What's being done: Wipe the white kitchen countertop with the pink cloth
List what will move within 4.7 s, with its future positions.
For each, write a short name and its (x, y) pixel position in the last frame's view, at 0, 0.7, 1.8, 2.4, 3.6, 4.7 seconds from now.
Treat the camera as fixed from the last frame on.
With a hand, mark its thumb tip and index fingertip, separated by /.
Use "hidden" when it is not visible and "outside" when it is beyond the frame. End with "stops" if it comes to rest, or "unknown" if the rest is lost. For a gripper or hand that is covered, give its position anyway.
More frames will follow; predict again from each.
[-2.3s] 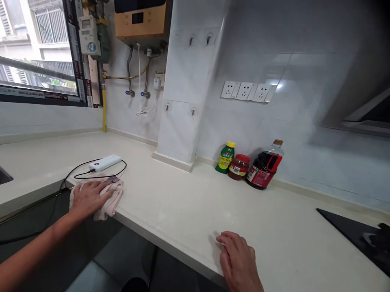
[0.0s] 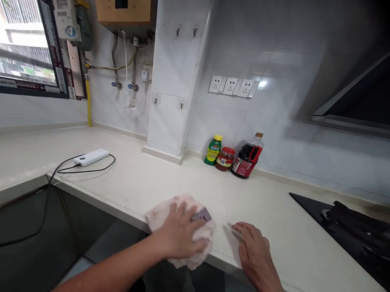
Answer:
pink cloth: (183, 230) hidden (138, 206) (138, 211) (96, 196) (203, 241)
right hand: (245, 243)/(232, 229) (243, 239)/(238, 246) (244, 238)/(238, 244) (244, 239)/(239, 245) (245, 241)/(241, 246) (245, 239)/(238, 234)

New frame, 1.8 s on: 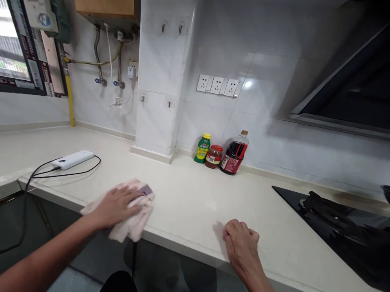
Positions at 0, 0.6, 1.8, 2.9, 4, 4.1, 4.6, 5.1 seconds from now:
pink cloth: (125, 209) (124, 214) (77, 201) (192, 238) (88, 201) (81, 199) (101, 208) (198, 241)
left hand: (140, 208)/(144, 195) (143, 211)/(143, 202) (83, 214)/(93, 193) (200, 273)/(205, 239) (86, 211)/(99, 191) (80, 207)/(92, 188) (105, 221)/(117, 198) (207, 272)/(207, 238)
right hand: (230, 232)/(226, 238) (231, 233)/(226, 239) (232, 235)/(228, 240) (232, 233)/(225, 228) stops

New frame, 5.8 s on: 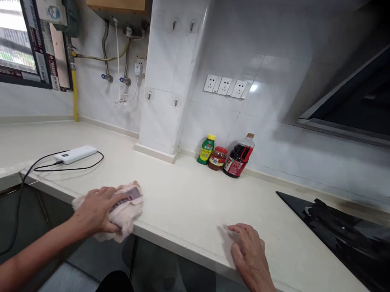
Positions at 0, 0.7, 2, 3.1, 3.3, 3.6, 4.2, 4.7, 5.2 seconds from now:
pink cloth: (114, 210) (151, 224) (90, 201) (163, 232) (106, 209) (76, 195) (210, 247) (199, 245) (211, 247)
left hand: (114, 221)/(128, 197) (157, 254)/(164, 218) (98, 209)/(103, 191) (154, 259)/(174, 222) (102, 227)/(120, 195) (82, 205)/(91, 185) (218, 284)/(221, 238) (165, 213)/(166, 195) (154, 208)/(153, 196)
right hand: (237, 242)/(228, 232) (239, 244)/(230, 240) (239, 241)/(232, 243) (239, 241)/(232, 242) (238, 241)/(231, 243) (239, 241)/(232, 243) (242, 239)/(235, 238) (178, 241)/(184, 224) (197, 259)/(200, 241)

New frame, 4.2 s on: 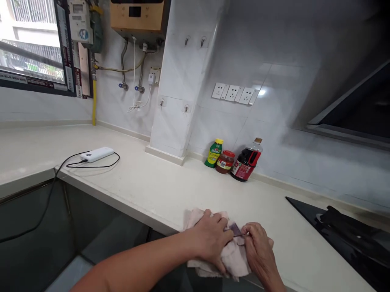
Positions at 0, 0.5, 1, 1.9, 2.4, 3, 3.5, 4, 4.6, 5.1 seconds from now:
pink cloth: (218, 242) (208, 238) (219, 241) (299, 275) outside (260, 234) (222, 228) (216, 224) (208, 220) (296, 226)
left hand: (226, 274)/(229, 234) (177, 208)/(178, 192) (167, 204)/(165, 193) (166, 202)/(164, 192) (166, 203)/(164, 192) (167, 204)/(166, 193) (165, 203)/(165, 194) (166, 204)/(166, 193) (164, 205)/(166, 194) (161, 199)/(163, 189)
right hand: (249, 237)/(242, 236) (189, 234)/(194, 219) (206, 252)/(209, 236) unknown

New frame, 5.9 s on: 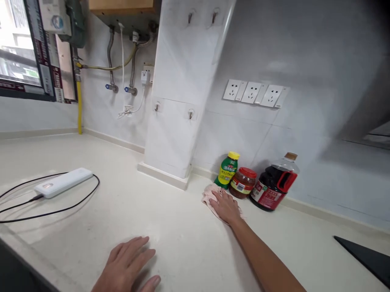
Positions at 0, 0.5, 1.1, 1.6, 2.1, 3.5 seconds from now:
pink cloth: (219, 203) (190, 208) (227, 237) (226, 229) (224, 221) (237, 236)
left hand: (153, 275)/(155, 254) (145, 270)/(151, 252) (145, 277)/(153, 253) (131, 277)/(155, 257) (136, 277)/(154, 267) (143, 290)/(157, 283)
right hand: (210, 202)/(214, 193) (181, 210)/(182, 200) (223, 239)/(219, 225) unknown

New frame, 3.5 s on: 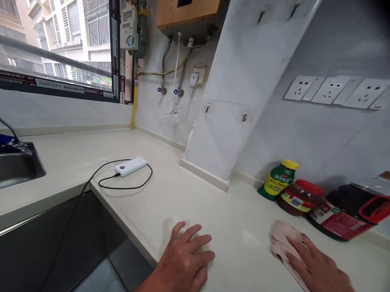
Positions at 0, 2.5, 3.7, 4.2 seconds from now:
pink cloth: (291, 251) hidden (150, 225) outside
left hand: (202, 262)/(213, 261) (198, 249)/(214, 252) (201, 276)/(213, 266) (240, 289)/(249, 276)

